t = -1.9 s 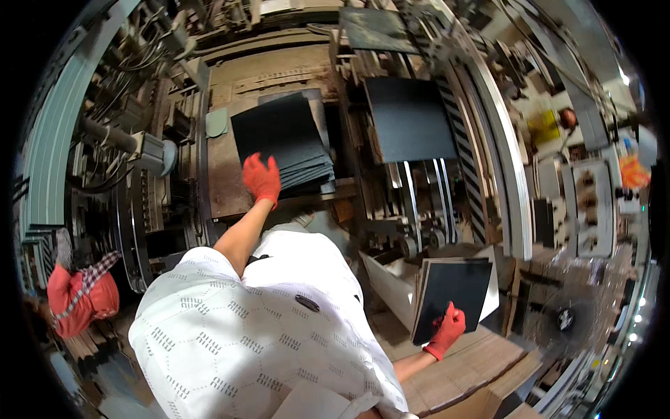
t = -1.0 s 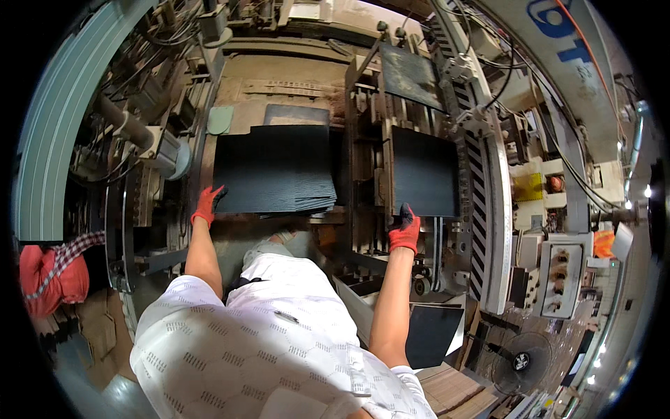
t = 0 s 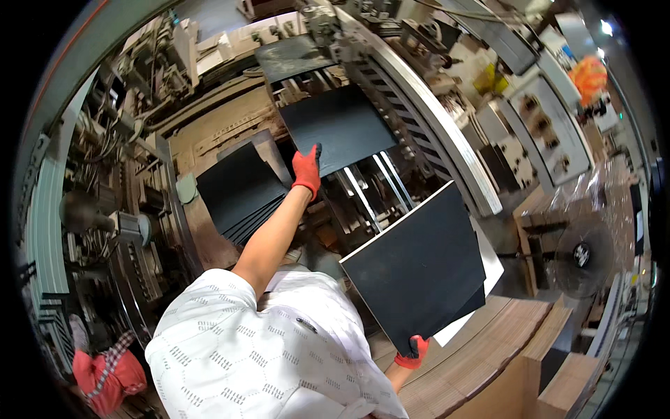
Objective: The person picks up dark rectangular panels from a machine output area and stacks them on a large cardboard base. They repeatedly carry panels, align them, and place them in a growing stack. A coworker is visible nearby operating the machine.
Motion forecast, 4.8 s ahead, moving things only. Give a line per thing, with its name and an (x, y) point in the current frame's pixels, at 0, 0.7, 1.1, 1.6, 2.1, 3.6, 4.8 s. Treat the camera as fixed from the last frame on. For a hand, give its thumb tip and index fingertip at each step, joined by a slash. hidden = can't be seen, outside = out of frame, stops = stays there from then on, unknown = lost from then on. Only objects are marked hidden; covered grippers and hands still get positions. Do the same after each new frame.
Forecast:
dark rectangular panel: (419, 267) (444, 299) (447, 280) (446, 278) (445, 270) (453, 278) (453, 278)
dark rectangular panel: (337, 128) (339, 124) (337, 124) (337, 127) (340, 130) (341, 125) (354, 206)
left hand: (315, 145)/(312, 147) (315, 133)/(309, 142) (316, 135)/(312, 141) (320, 145)/(314, 161) (325, 150)/(320, 165) (262, 187)/(253, 177) (210, 224)/(217, 232)
right hand: (409, 338)/(423, 319) (426, 343)/(439, 332) (432, 319)/(428, 329) (442, 315)/(434, 334) (423, 293)/(420, 310) (330, 168)/(327, 174) (377, 257)/(378, 242)

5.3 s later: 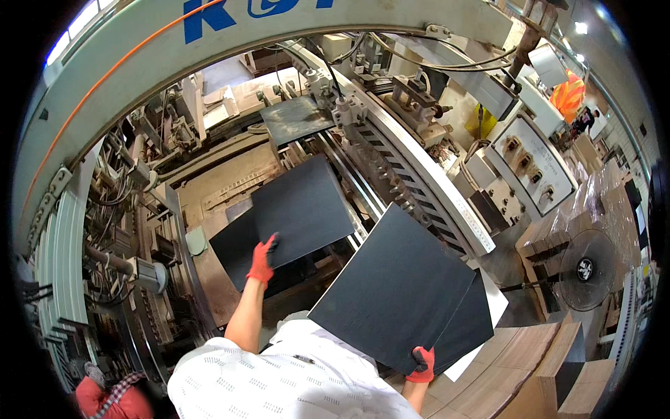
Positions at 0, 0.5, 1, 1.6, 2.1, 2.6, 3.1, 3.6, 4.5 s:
dark rectangular panel: (396, 289) (426, 323) (454, 343) (453, 315) (455, 315) (456, 321) (457, 316) hidden hidden
dark rectangular panel: (301, 209) (336, 187) (341, 181) (340, 184) (343, 186) (345, 189) (354, 186) stops
stack of dark panels: (469, 322) (469, 322) (469, 322) (469, 322) (469, 322) (469, 322) (457, 315) (462, 326) (462, 358)
left hand: (273, 236)/(277, 237) (320, 201)/(315, 202) (320, 192)/(316, 199) (323, 194)/(319, 198) (326, 198)/(324, 197) (328, 202)/(318, 199) (340, 207)/(317, 191) (436, 296)/(443, 287) (460, 310)/(474, 282)
right hand: (413, 351)/(424, 329) (426, 384)/(434, 366) (446, 396)/(452, 385) (452, 357)/(452, 374) (454, 360)/(448, 368) (454, 367)/(448, 370) (451, 363)/(444, 368) (445, 352)/(444, 364) (430, 373)/(431, 369)

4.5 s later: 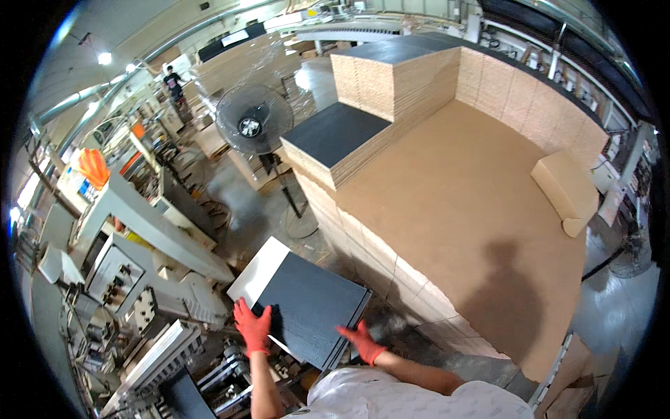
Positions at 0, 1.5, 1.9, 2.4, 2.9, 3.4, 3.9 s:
stack of dark panels: (311, 309) (255, 289) (246, 285) (238, 284) (241, 285) (259, 284) (261, 286)
left hand: (269, 310)/(241, 300) (306, 316)/(311, 311) (241, 268)/(223, 248) (247, 259)/(245, 237) (230, 297)/(220, 277) (223, 307)/(215, 285) (220, 305)/(212, 283)
right hand: (338, 332)/(341, 321) (270, 293)/(273, 248) (278, 287)/(279, 244) (276, 287)/(277, 244) (275, 288)/(256, 251) (275, 283)/(252, 251) (273, 283)/(250, 249)

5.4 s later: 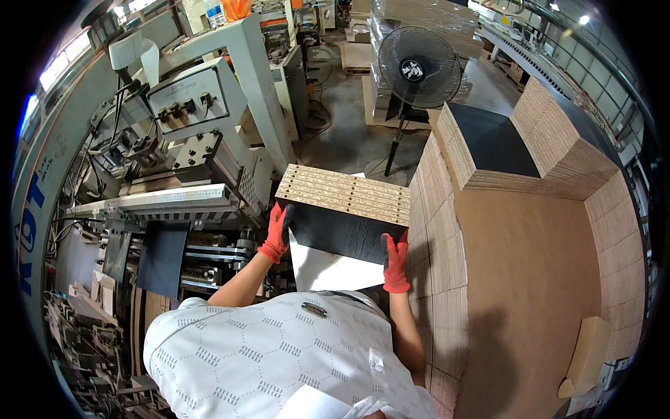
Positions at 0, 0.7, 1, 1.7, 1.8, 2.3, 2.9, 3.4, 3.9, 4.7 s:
stack of dark panels: (341, 213) (346, 213) (348, 216) (351, 244) (349, 246) (346, 214) (455, 147) (486, 152) (488, 143) (489, 138)
left hand: (289, 209)/(292, 195) (292, 210)/(291, 193) (286, 215)/(286, 204) (287, 240)/(296, 236) (285, 240)/(297, 233) (344, 199)/(350, 195) (387, 106)/(398, 113) (414, 96)/(427, 103) (437, 94)/(443, 91) (441, 94)/(442, 90)
right hand: (382, 243)/(399, 222) (382, 249)/(397, 231) (396, 248)/(408, 231) (397, 272)/(407, 253) (394, 269)/(403, 249) (384, 193)/(385, 200) (514, 159)/(499, 157) (535, 180)/(524, 175) (518, 184)/(529, 187) (525, 180)/(531, 183)

